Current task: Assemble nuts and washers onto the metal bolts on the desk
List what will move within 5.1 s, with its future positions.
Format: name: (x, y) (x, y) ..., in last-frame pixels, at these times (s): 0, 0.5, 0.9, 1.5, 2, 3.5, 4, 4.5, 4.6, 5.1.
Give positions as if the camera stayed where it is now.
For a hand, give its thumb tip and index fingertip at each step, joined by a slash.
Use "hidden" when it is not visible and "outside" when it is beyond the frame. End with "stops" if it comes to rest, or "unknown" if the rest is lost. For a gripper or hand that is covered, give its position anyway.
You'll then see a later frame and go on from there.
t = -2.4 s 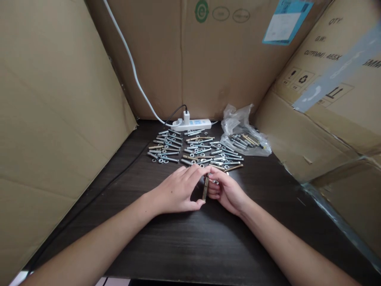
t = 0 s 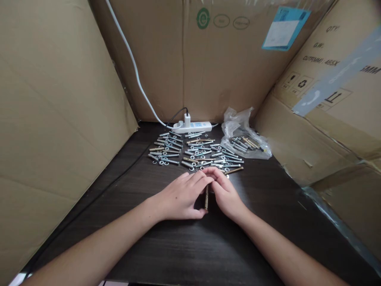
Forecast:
brass-colored bolt with nut and washer: (207, 198) (206, 194) (205, 195) (205, 195) (205, 190) (211, 184) stops
left hand: (205, 211)/(216, 185) (203, 207)/(212, 183) (202, 205)/(216, 181) (203, 206)/(212, 181) (202, 202)/(212, 173) (200, 181)/(203, 180) (201, 185)/(206, 182) (202, 185)/(206, 181) (203, 185)/(206, 181) (202, 181)/(199, 187)
right hand: (209, 182)/(204, 176) (210, 183)/(202, 173) (209, 182)/(204, 175) (208, 183)/(202, 174) (208, 176)/(203, 171) (211, 174)/(209, 180) (217, 172)/(209, 177) (216, 173)/(209, 178) (215, 173)/(209, 178) (206, 180)/(209, 181)

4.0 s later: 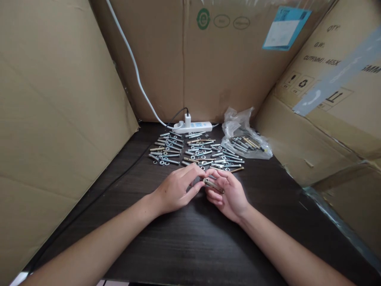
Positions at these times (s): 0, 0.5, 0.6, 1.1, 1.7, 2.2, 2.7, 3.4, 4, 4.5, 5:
left hand: (202, 185)/(207, 182) (203, 185)/(206, 181) (203, 185)/(206, 181) (202, 181)/(199, 186) (202, 188)/(204, 182) (201, 189)/(204, 186) (199, 187)/(204, 186) (201, 181)/(201, 181) (202, 185)/(202, 183) (202, 182)/(200, 185) (200, 187)/(204, 179)
right hand: (217, 172)/(209, 177) (216, 173)/(209, 178) (215, 173)/(210, 178) (206, 180)/(209, 181) (206, 181)/(210, 181) (205, 181)/(208, 184) (203, 183)/(205, 189) (204, 182)/(204, 184) stops

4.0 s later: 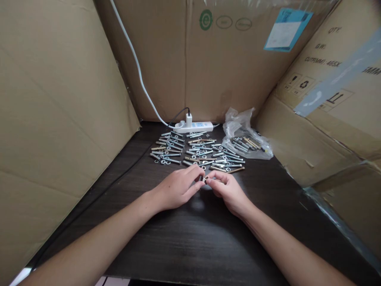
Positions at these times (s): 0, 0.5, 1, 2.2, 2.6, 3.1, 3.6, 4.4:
right hand: (206, 181)/(206, 184) (205, 182)/(207, 184) (207, 180)/(207, 182) (207, 180)/(208, 185) (207, 181)/(208, 185) (207, 181)/(208, 188) (205, 182)/(204, 183) (202, 191)/(205, 187)

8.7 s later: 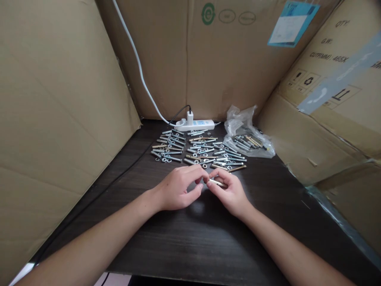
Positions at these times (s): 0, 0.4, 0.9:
left hand: (202, 186)/(206, 186) (206, 179)/(202, 186) (205, 182)/(204, 183)

